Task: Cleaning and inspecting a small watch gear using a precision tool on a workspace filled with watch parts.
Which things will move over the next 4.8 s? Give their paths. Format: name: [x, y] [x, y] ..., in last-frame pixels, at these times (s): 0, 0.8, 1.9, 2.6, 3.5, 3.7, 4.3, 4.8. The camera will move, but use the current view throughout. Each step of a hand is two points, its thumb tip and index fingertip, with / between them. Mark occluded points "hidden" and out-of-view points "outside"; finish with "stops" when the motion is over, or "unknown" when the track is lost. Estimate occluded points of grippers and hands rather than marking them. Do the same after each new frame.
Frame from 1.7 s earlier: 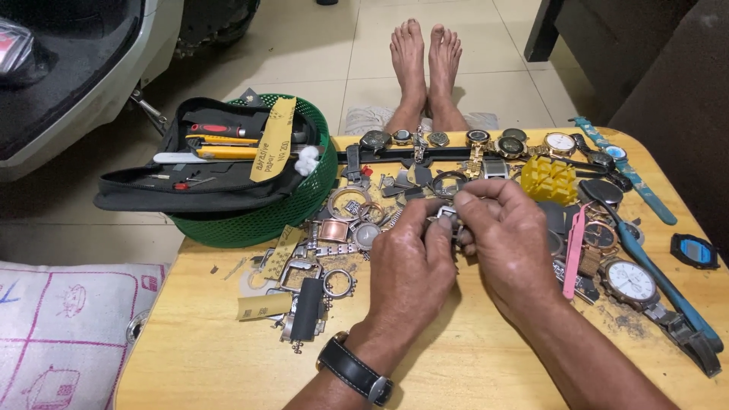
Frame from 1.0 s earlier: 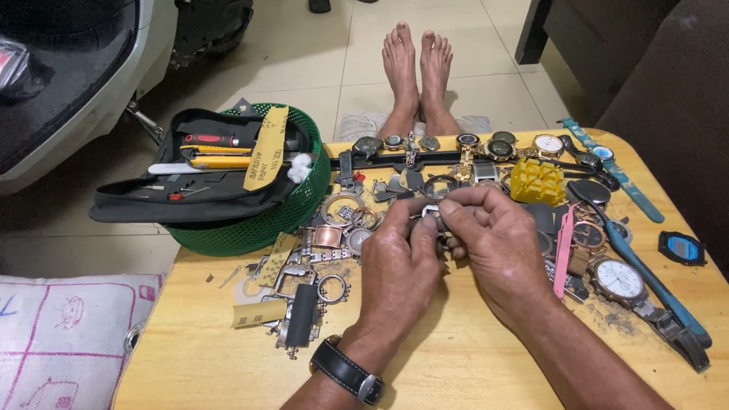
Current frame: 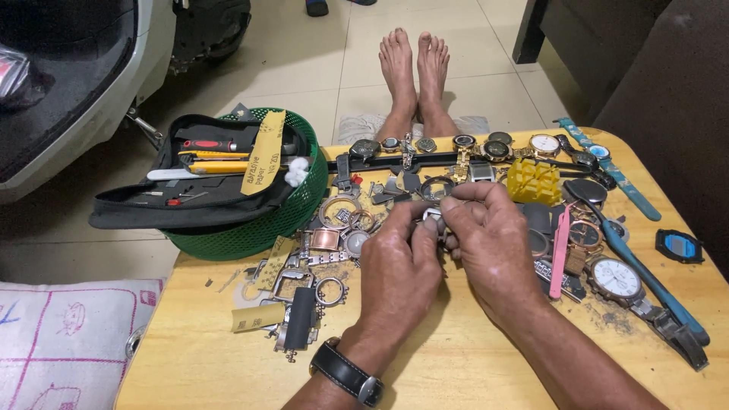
thin sliver of abrasive paper: [440, 202] [440, 202] [423, 210] [424, 209] [433, 204] stops
left hand: [431, 228]/[434, 209] [423, 223]/[431, 204] [410, 217]/[419, 214] [415, 221]/[422, 215] [416, 218]/[429, 221] [412, 218]/[425, 221] [417, 218]/[430, 222] [417, 218]/[432, 222]

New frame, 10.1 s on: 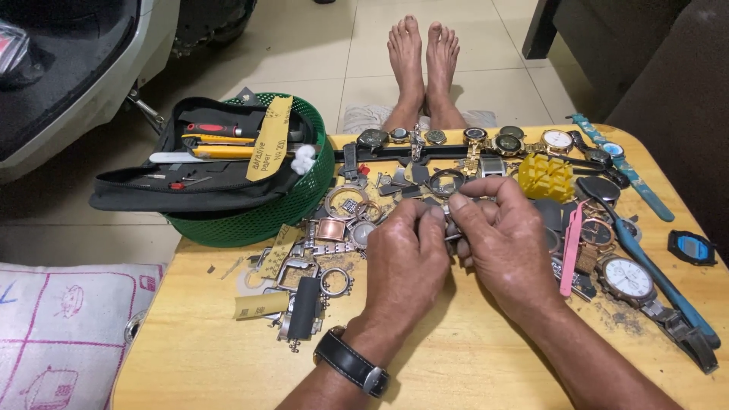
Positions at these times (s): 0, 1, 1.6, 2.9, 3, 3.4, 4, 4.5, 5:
left hand: [429, 213]/[441, 223] [444, 225]/[457, 226] [442, 224]/[457, 228] [439, 220]/[443, 214] [436, 219]/[442, 214] [431, 217]/[443, 217] stops

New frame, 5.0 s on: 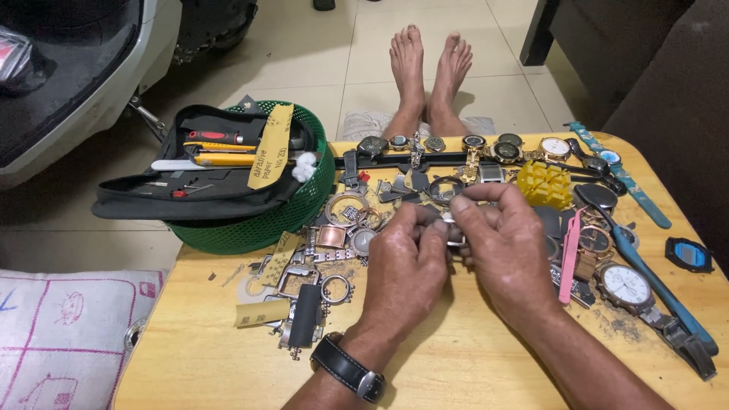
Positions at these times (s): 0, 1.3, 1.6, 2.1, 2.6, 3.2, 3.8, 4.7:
left hand: [433, 225]/[444, 224] [431, 223]/[444, 224] [433, 222]/[444, 224] [430, 221]/[442, 222] [429, 221]/[440, 221] [428, 223]/[441, 223] [427, 217]/[446, 212] [434, 221]/[434, 194]
right hand: [463, 204]/[467, 192] [460, 201]/[467, 191] [460, 202]/[464, 198] [459, 204]/[465, 192] [458, 209]/[464, 194] [455, 208]/[462, 194] [449, 207]/[457, 195] [448, 202]/[454, 191]

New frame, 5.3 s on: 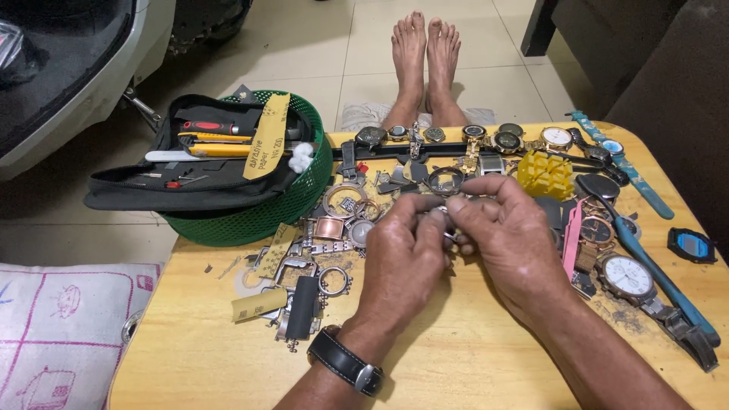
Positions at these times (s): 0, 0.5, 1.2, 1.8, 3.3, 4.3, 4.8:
left hand: [429, 216]/[440, 205] [439, 220]/[447, 219] [440, 221]/[443, 223] [431, 217]/[442, 219] [436, 215]/[440, 200] [443, 214]/[453, 212] [436, 211]/[441, 211]

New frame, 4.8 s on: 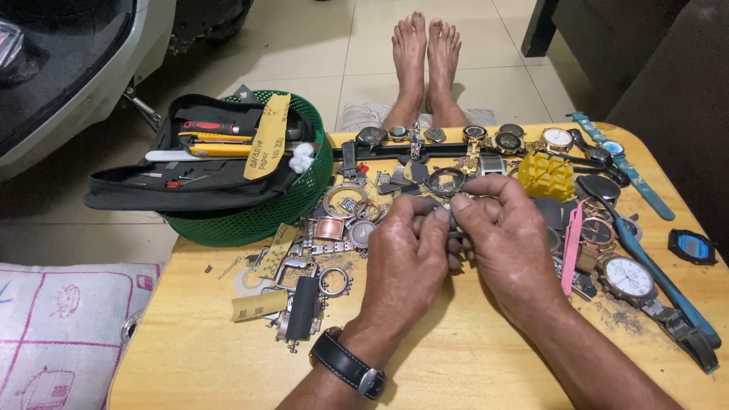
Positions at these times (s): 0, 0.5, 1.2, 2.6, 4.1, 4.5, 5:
left hand: [436, 211]/[442, 212] [450, 217]/[455, 217] [438, 216]/[448, 216] stops

